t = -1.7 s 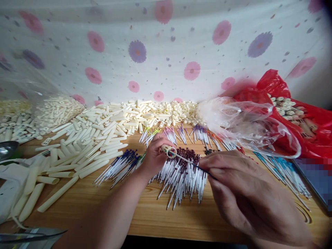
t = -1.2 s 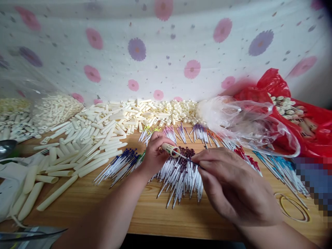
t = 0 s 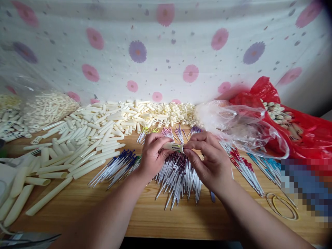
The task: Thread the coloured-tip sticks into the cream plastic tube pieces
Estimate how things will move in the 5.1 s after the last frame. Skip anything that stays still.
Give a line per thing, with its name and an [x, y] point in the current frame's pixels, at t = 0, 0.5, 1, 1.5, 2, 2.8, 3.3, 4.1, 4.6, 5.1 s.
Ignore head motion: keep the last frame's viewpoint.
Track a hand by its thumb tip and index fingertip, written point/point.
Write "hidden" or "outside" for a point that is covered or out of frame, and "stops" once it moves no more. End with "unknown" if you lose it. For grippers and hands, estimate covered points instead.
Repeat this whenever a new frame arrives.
cream slotted tube filled with coloured sticks: [174, 147] [172, 143] [175, 148] [175, 152] [176, 149] [159, 145] [158, 151] [160, 148] [149, 149] [181, 163]
left hand: [174, 150]/[173, 141] [170, 145]/[169, 139] [176, 154]/[176, 151] [179, 158]/[178, 156] [178, 155]/[176, 155] [173, 147]/[171, 151] [170, 145]/[168, 143] [165, 145]/[165, 145] [169, 145]/[170, 147] [193, 179]/[186, 177]
right hand: [188, 151]/[184, 150] [188, 150]/[183, 145] [194, 159]/[186, 151] [186, 162]/[181, 155] [202, 156]/[195, 152] [186, 146]/[183, 144] [177, 152]/[171, 139] [168, 161]/[163, 141] [187, 148]/[186, 152] [227, 174]/[227, 179]

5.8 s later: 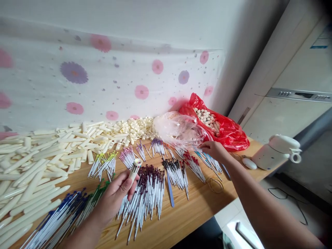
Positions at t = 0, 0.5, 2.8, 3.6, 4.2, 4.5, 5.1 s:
cream slotted tube filled with coloured sticks: [134, 171] [137, 170] [134, 167] [129, 166] [119, 170] [114, 169] [115, 169]
left hand: [132, 178]/[137, 179] [133, 177]/[139, 180] [133, 172]/[136, 175] [129, 173]/[132, 174] stops
right hand: [202, 149]/[201, 150] [150, 142]/[151, 142] unknown

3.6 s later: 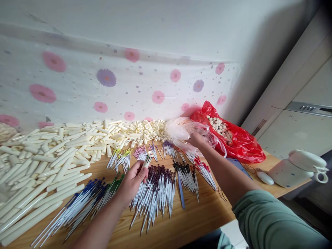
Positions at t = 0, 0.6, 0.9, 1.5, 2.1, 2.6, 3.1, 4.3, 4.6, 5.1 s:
cream slotted tube filled with coloured sticks: [147, 161] [138, 163] [134, 162] [136, 163] [139, 165] [138, 163] [138, 162] [138, 165] [140, 162] [138, 165]
right hand: [186, 140]/[188, 139] [151, 178]/[151, 175] [157, 167]/[157, 165] [159, 169]/[156, 168] [156, 168]/[159, 174] [156, 169]/[157, 172] stops

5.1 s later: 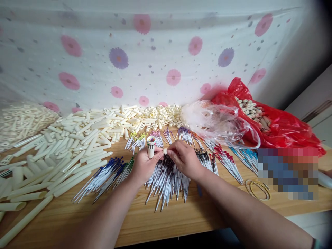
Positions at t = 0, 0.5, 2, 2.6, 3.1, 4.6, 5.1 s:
cream slotted tube filled with coloured sticks: [151, 147] [156, 150] [165, 158] [169, 154] [168, 152] hidden hidden
small cream end cap: [165, 151] [185, 142] [172, 153] [173, 145] [172, 143] hidden hidden
left hand: [163, 153]/[162, 153] [162, 153]/[163, 152] [171, 163]/[170, 160] [172, 157]/[172, 163] [169, 156]/[170, 166] [162, 147]/[163, 151] [167, 154]/[166, 161]
right hand: [170, 151]/[171, 155] [187, 143]/[190, 145] [176, 152]/[176, 155] [175, 151]/[173, 142] [175, 152]/[171, 137] [237, 100]/[240, 99] [202, 115]/[198, 115]

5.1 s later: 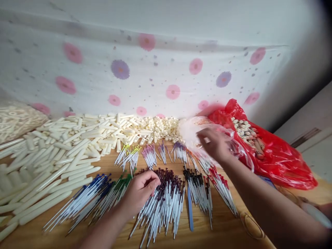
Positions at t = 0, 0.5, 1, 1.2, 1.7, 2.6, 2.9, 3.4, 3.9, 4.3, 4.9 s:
plain cream plastic tube: hidden hidden hidden hidden hidden [148, 187] [150, 188] [145, 194] [142, 194] [146, 195] [148, 188]
short cream slotted insert: hidden hidden hidden hidden hidden [166, 169] [166, 173] [168, 173] [168, 171] [164, 177] [164, 171]
left hand: [159, 180]/[158, 187] [157, 186]/[156, 194] [159, 194]/[161, 203] [149, 190]/[152, 197] [135, 173]/[131, 161] [154, 178]/[158, 170] [156, 180]/[159, 172] [156, 182]/[159, 177] [157, 183]/[158, 180] [157, 184]/[158, 183] [156, 180]/[157, 178]
right hand: [199, 137]/[196, 136] [162, 142]/[163, 139] [134, 138]/[132, 139] [112, 151]/[117, 148] [139, 156]/[134, 154] [165, 175]/[165, 167] [164, 180]/[166, 172] [168, 181]/[169, 174] [165, 179]/[172, 183] [163, 176]/[176, 183] [164, 175]/[165, 173]

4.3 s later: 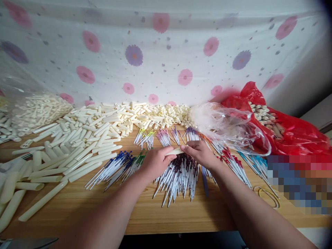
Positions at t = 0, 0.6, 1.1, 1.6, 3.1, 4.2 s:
short cream slotted insert: [180, 151] [180, 146] [180, 147] [180, 148] [181, 146] [180, 141]
left hand: [174, 156]/[175, 157] [173, 154]/[173, 153] [171, 153]/[173, 149] [172, 153]/[173, 149] [174, 154]/[173, 156] [171, 153]/[172, 154]
right hand: [180, 148]/[192, 156] [182, 146]/[181, 147] [183, 142]/[187, 151] [183, 142]/[189, 154] [182, 148]/[181, 144] [140, 133]/[143, 135]

